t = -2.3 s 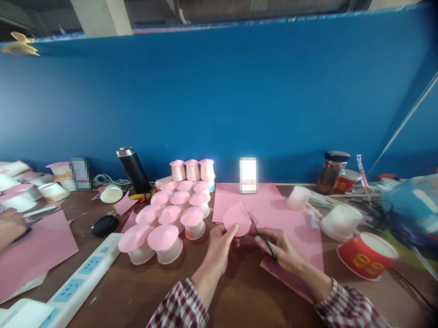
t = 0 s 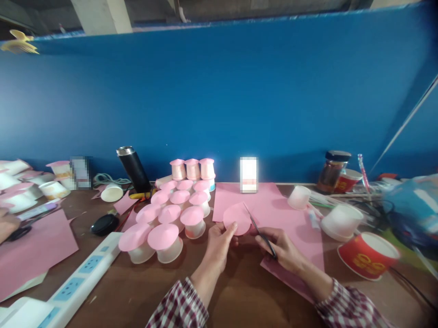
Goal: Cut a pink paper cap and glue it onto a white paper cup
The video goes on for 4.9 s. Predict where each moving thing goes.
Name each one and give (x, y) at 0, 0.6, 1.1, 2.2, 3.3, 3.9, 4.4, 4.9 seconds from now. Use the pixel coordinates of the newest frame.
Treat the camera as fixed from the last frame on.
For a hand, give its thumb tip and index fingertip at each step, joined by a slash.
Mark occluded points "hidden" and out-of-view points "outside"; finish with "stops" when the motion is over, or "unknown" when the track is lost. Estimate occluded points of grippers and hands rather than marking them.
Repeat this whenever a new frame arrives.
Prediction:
right hand: (256, 237)/(249, 238) (256, 237)/(255, 243) (256, 237)/(255, 244) (255, 236)/(249, 238) (256, 238)/(256, 243) (256, 238)/(255, 242) (257, 236)/(250, 237) (254, 238)/(249, 240)

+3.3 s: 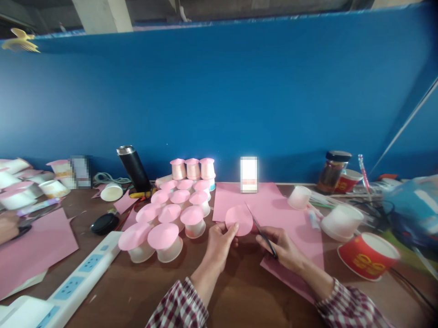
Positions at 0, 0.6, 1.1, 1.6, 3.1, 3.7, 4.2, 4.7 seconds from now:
right hand: (256, 238)/(256, 243) (256, 238)/(255, 242) (257, 236)/(250, 236) (254, 238)/(249, 240) (255, 238)/(249, 238) (256, 239)/(249, 239) (256, 238)/(255, 245) (257, 238)/(253, 242)

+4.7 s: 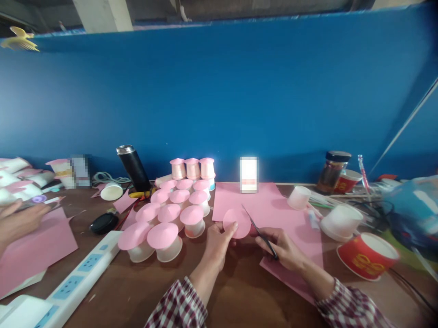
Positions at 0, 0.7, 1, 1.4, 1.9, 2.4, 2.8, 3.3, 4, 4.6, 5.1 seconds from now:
black-handled scissors: (259, 232) (258, 232) (258, 231) (258, 233) (258, 233) (258, 232) (258, 232) (257, 232) (265, 227) stops
right hand: (256, 238)/(252, 242) (256, 238)/(254, 245) (256, 239)/(255, 246) (255, 239)/(254, 247) (255, 239)/(251, 243) (255, 239)/(250, 242) (255, 240)/(252, 245) (256, 240)/(252, 245) (259, 230)/(256, 235) (260, 232)/(256, 237) (263, 230)/(255, 228)

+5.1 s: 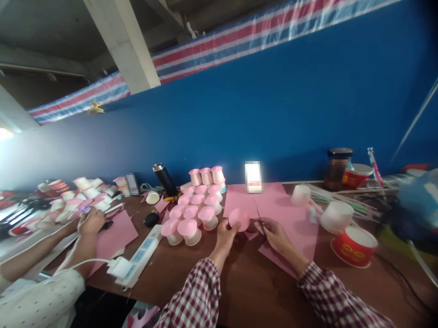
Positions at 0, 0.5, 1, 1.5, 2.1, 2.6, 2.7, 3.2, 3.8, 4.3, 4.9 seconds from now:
round pink paper cap: (239, 220) (241, 222) (237, 221) (240, 224) (241, 224) (246, 215) (247, 211) (247, 208) (249, 214) (253, 217) (253, 219)
black-handled scissors: (261, 222) (259, 221) (259, 220) (258, 221) (258, 221) (269, 213) stops
left hand: (240, 223)/(238, 223) (241, 224)/(241, 224) (237, 222)/(236, 219) (239, 223)/(239, 223) (240, 224)/(239, 221) (247, 213)/(243, 209) (248, 211)/(246, 207) (248, 213)/(248, 213) (248, 213)/(246, 208) (253, 215)/(253, 212) (257, 217)/(258, 218)
right hand: (256, 223)/(253, 222) (254, 223)/(252, 222) (254, 223)/(253, 223) (254, 223)/(251, 223) (253, 223)/(251, 224) (259, 217)/(264, 209) (260, 216)/(264, 207) (264, 211)/(266, 207) (261, 213)/(266, 206) (258, 217)/(262, 209) (260, 214)/(264, 207)

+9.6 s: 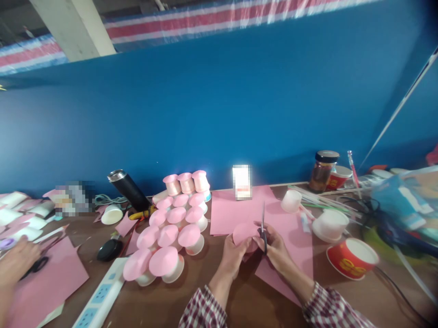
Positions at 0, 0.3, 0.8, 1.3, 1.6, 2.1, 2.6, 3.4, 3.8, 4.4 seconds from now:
round pink paper cap: (246, 237) (246, 237) (246, 236) (246, 236) (247, 236) (246, 236) (247, 236) (246, 236) (245, 235) (230, 228)
black-handled scissors: (264, 231) (264, 231) (264, 230) (265, 230) (265, 230) (265, 230) (264, 230) (263, 230) (263, 231) (257, 240)
left hand: (252, 237)/(250, 232) (252, 237)/(249, 232) (251, 237)/(251, 233) (252, 237)/(253, 235) (252, 237)/(252, 234) (251, 237)/(252, 236) (252, 237)/(251, 234) (252, 237)/(252, 235) (251, 236)/(250, 234) (235, 228)/(235, 229)
right hand: (253, 239)/(255, 223) (253, 238)/(256, 224) (254, 237)/(256, 222) (254, 237)/(257, 222) (254, 237)/(257, 222) (254, 236)/(257, 223) (253, 238)/(257, 223) (253, 239)/(255, 223) (253, 239)/(255, 224) (252, 243)/(248, 235)

